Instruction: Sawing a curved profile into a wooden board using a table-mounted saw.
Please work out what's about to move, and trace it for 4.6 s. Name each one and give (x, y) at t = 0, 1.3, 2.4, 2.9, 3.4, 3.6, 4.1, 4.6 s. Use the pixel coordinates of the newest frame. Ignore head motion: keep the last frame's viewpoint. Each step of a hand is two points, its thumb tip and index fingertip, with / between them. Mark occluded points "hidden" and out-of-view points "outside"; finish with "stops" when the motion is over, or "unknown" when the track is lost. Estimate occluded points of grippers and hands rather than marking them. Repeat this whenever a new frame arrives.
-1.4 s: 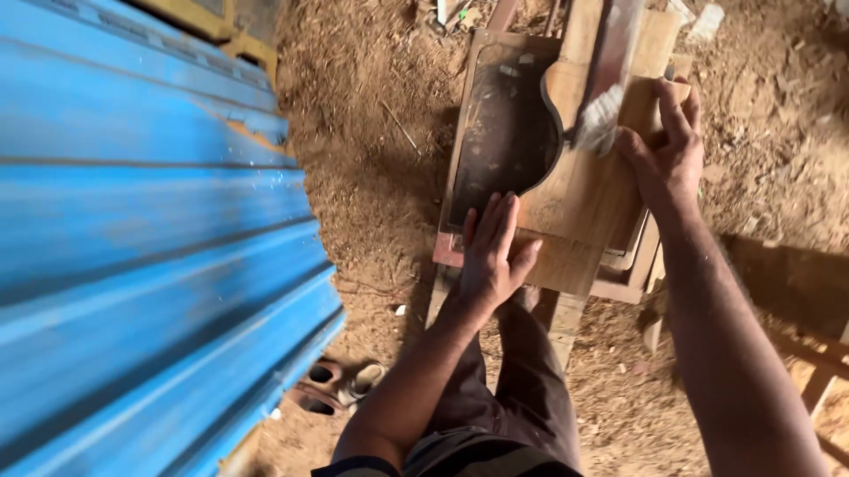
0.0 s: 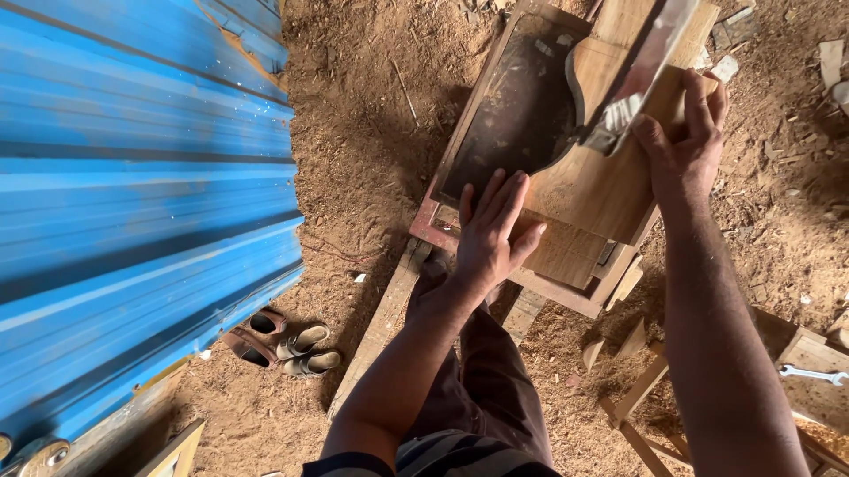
wooden board with curved edge: (613, 148) (622, 169) (620, 149) (617, 145) (615, 145) (620, 148) (620, 145) (639, 239)
left hand: (542, 225)/(521, 177) (561, 238)/(534, 192) (569, 230)/(538, 185) (571, 231)/(537, 187) (572, 230)/(537, 188) (569, 231)/(539, 190) (576, 228)/(539, 189) (563, 289)/(532, 242)
right hand: (641, 117)/(677, 77) (633, 136)/(676, 88) (633, 113)/(679, 60) (635, 107)/(658, 63) (631, 103)/(647, 71) (650, 108)/(669, 67) (647, 111)/(658, 81) (663, 230)/(664, 247)

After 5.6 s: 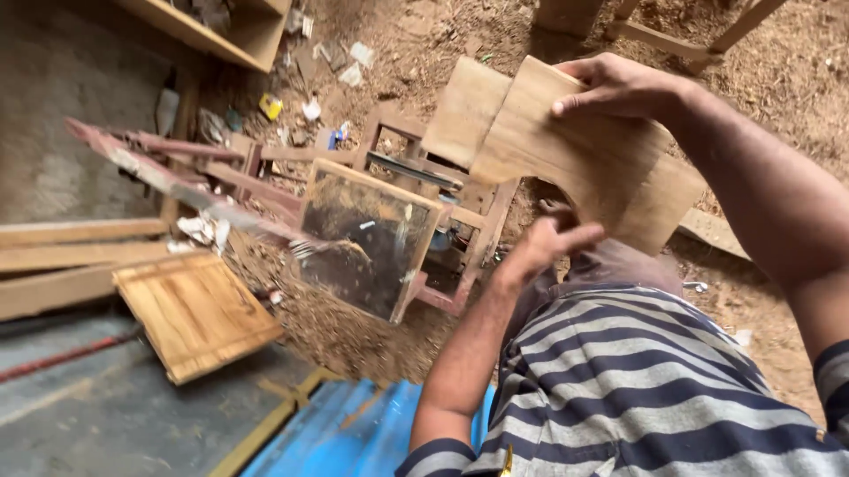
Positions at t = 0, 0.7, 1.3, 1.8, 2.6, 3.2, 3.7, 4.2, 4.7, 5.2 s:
wooden board with curved edge: (573, 154) (576, 162) (552, 168) (505, 169) (414, 242) (401, 257) (388, 273) (387, 284) stops
left hand: (591, 230)/(572, 242) (483, 201)/(502, 189) (444, 199)/(487, 177) (449, 269)/(467, 255) (337, 243)/(322, 234) (341, 234)/(312, 242) (326, 248)/(298, 258) (322, 261)/(294, 271) stops
right hand: (556, 109)/(541, 78) (536, 131)/(524, 108) (537, 125)/(530, 113) (544, 158)/(544, 152) (500, 241)/(504, 192) (454, 230)/(442, 200) (435, 250)/(407, 219) (433, 255)/(405, 232) (433, 249)/(409, 226) (433, 249)/(404, 224)

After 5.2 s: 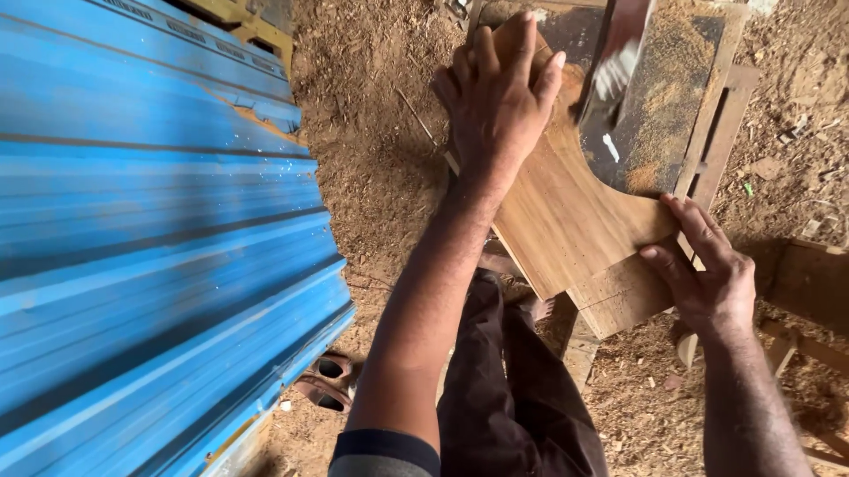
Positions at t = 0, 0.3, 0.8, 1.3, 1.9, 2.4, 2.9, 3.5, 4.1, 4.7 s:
wooden board with curved edge: (557, 192) (553, 194) (552, 191) (557, 189) (587, 210) (587, 213) (583, 211) (574, 203) (550, 183) (543, 183)
left hand: (558, 66)/(524, 18) (557, 63)/(523, 14) (557, 64)/(525, 11) (566, 65)/(532, 14) (584, 72)/(561, 23) (568, 97)/(560, 26) (557, 112)/(562, 23) (580, 69)/(556, 13) (568, 64)/(536, 6) (570, 57)/(539, 1)
right hand: (640, 256)/(669, 201) (636, 256)/(665, 206) (638, 255)/(670, 206) (642, 260)/(674, 211) (665, 277)/(694, 219) (656, 283)/(678, 231) (659, 277)/(682, 227) (638, 280)/(667, 227) (621, 263)/(652, 220) (616, 262)/(646, 221)

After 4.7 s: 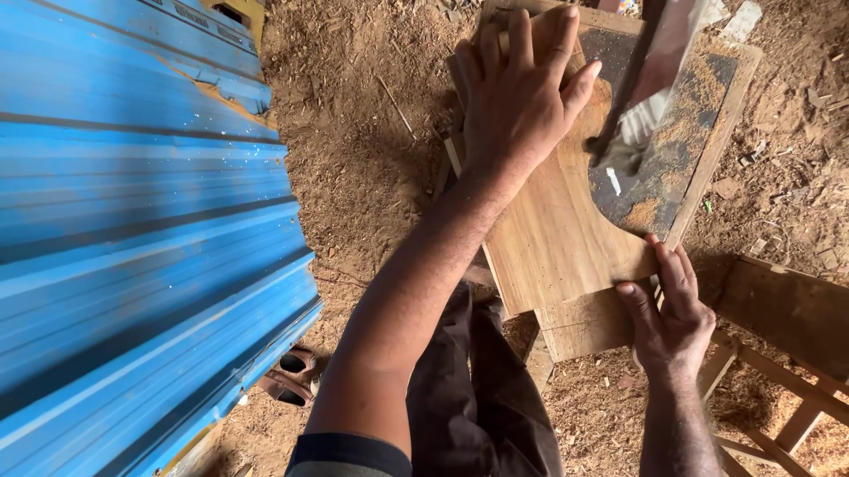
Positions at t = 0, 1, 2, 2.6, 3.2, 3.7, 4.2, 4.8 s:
wooden board with curved edge: (552, 199) (547, 201) (544, 199) (551, 216) (562, 220) (556, 215) (525, 199) (521, 195)
left hand: (594, 70)/(568, 6) (584, 72)/(569, 1) (592, 74)/(572, 3) (602, 85)/(589, 23) (568, 99)/(568, 60) (550, 92)/(580, 50) (581, 81)/(563, 16) (585, 82)/(569, 15)
right hand: (619, 286)/(653, 245) (608, 290)/(644, 247) (602, 293)/(640, 255) (617, 293)/(657, 254) (610, 310)/(648, 270) (607, 311)/(645, 272) (582, 295)/(618, 260) (573, 294)/(609, 268)

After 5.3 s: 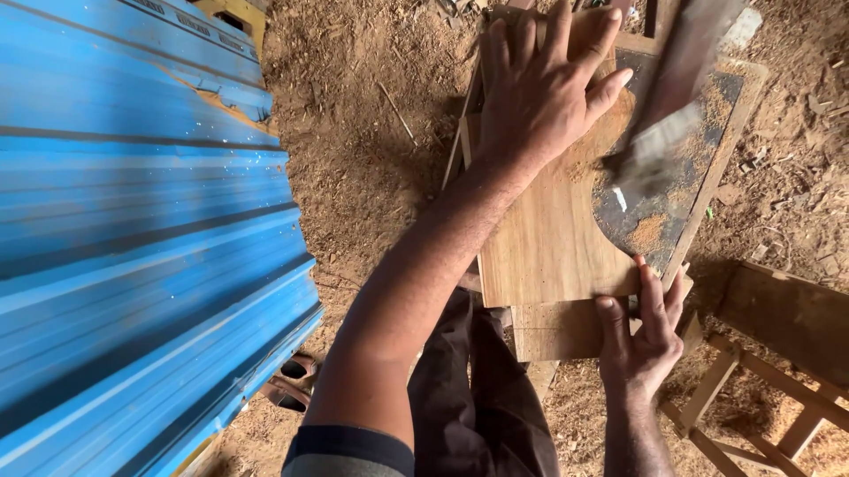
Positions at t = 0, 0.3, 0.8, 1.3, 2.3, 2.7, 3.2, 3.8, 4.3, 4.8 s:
wooden board with curved edge: (549, 191) (548, 187) (546, 188) (546, 190) (557, 207) (560, 214) (567, 212) (572, 201) (550, 182) (550, 181)
left hand: (620, 79)/(604, 8) (624, 71)/outside (623, 71)/(608, 1) (624, 76)/(610, 2) (612, 90)/(626, 22) (587, 104)/(619, 39) (597, 74)/(602, 56) (604, 88)/(628, 24) (636, 75)/outside (639, 78)/(630, 8)
right hand: (602, 299)/(640, 271) (600, 298)/(639, 269) (599, 296)/(639, 269) (601, 297)/(640, 272) (604, 307)/(652, 274) (605, 306)/(659, 272) (608, 311)/(658, 280) (605, 304)/(650, 272) (594, 291)/(632, 265) (589, 290)/(629, 269)

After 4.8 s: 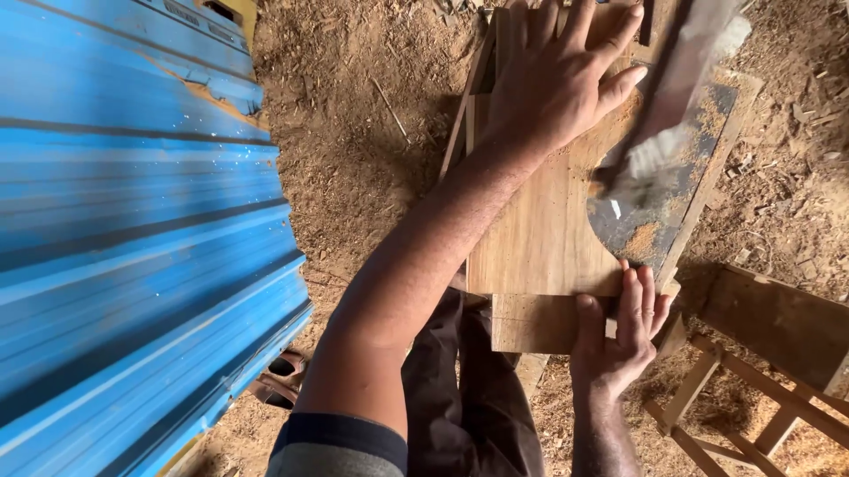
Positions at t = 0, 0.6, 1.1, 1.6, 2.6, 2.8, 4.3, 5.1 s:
wooden board with curved edge: (547, 182) (565, 198) (568, 208) (567, 201) (552, 173) (550, 174) (569, 203) (588, 207)
left hand: (639, 76)/(631, 3) (600, 98)/(641, 27) (595, 62)/(594, 33) (618, 99)/(589, 19) (656, 75)/outside (653, 75)/outside (646, 102)/(665, 25) (667, 97)/(678, 32)
right hand: (585, 293)/(626, 272) (611, 298)/(659, 273) (604, 307)/(652, 280) (595, 306)/(642, 283) (582, 284)/(620, 265) (580, 285)/(620, 265) (584, 300)/(631, 281) (589, 306)/(641, 283)

